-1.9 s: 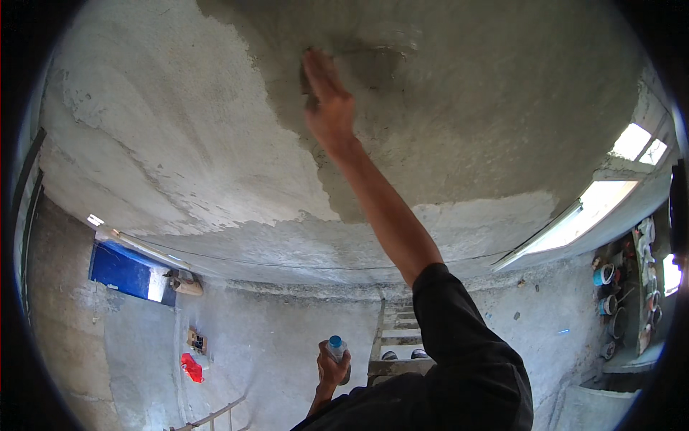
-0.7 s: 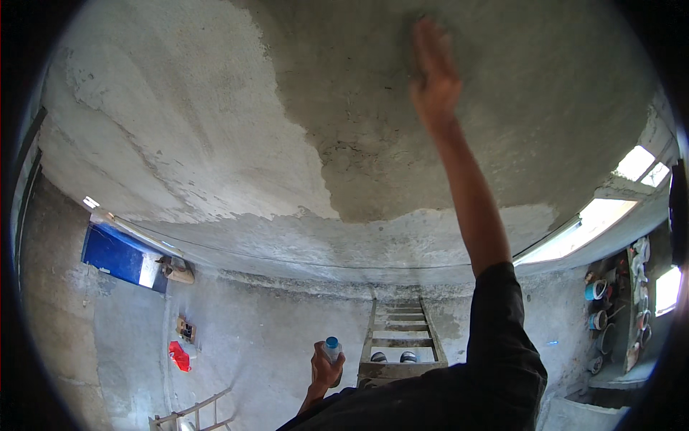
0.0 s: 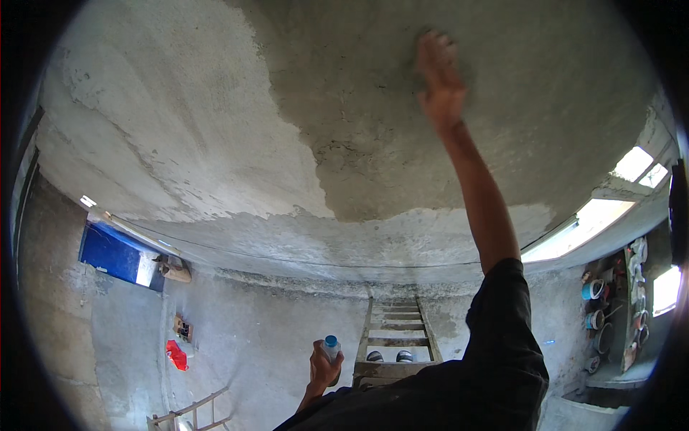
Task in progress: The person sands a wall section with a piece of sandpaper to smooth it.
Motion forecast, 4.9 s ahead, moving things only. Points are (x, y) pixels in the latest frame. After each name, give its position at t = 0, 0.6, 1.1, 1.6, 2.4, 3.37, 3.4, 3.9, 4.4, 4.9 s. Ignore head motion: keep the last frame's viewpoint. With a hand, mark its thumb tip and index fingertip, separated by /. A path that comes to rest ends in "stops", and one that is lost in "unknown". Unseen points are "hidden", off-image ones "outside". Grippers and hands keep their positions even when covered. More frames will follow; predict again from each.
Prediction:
clear plastic bottle with blue cap: (331, 348) (334, 347) (335, 345) (335, 347) (338, 345) (342, 344) (342, 343) (341, 343) (350, 340) (369, 343)
small dark sanding pad: (439, 50) (392, 114) (399, 117) (433, 75) (440, 62) (441, 63) (443, 55) (431, 58) (407, 301) (422, 335)
left hand: (343, 353)/(326, 342) (344, 352)/(329, 342) (346, 351)/(330, 340) (346, 352)/(330, 340) (349, 349)/(333, 337) (353, 349)/(336, 336) (353, 348)/(337, 335) (352, 348)/(334, 336) (359, 349)/(346, 333) (393, 356)/(394, 332)
right hand: (419, 82)/(415, 50) (399, 129)/(380, 109) (407, 132)/(390, 116) (423, 103)/(411, 77) (431, 96)/(416, 66) (443, 91)/(425, 64) (443, 82)/(426, 55) (430, 93)/(414, 66) (411, 299)/(404, 296) (420, 328)/(422, 327)

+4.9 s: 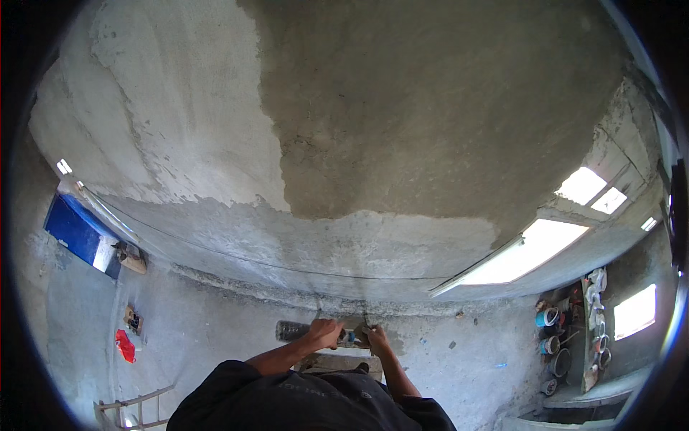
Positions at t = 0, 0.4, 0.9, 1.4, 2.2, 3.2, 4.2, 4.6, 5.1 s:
clear plastic bottle with blue cap: (312, 333) (329, 332) (346, 326) (313, 325) (286, 327) (272, 330) (275, 330) stops
small dark sanding pad: (365, 334) (375, 333) (403, 337) (417, 369) (398, 121) (369, 108) (367, 110) (317, 134) (323, 137)
left hand: (335, 348)/(337, 326) (353, 328)/(346, 338) (359, 335)/(360, 306) (323, 332)/(314, 309) (298, 330)/(284, 312) (286, 332)/(272, 317) stops
right hand: (363, 326)/(365, 327) (370, 334)/(371, 324) (398, 337)/(403, 336) (409, 362)/(414, 369) (398, 134)/(396, 112) (366, 125)/(358, 105) (366, 130)/(358, 108) (331, 142)/(320, 127) (335, 146)/(322, 132)

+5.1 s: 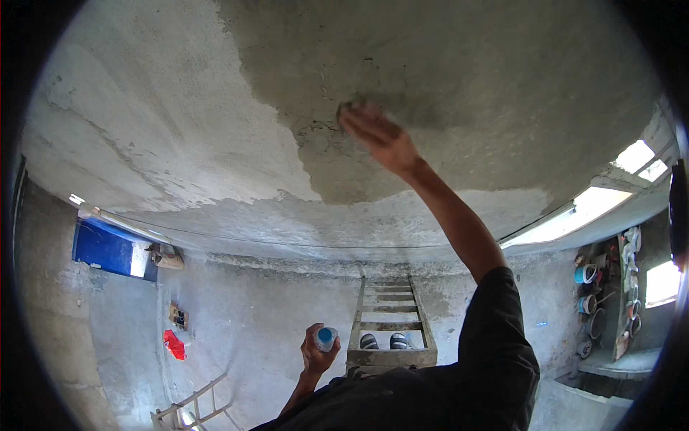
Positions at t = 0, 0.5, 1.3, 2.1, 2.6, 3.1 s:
small dark sanding pad: (350, 115) (353, 115) (413, 25) (339, 105) (332, 111) (347, 160)
right hand: (369, 123)/(348, 110) (372, 124)/(352, 108) (402, 59)/(390, 26) (364, 114)/(337, 104) (348, 116)/(324, 108) (364, 170)/(353, 149)

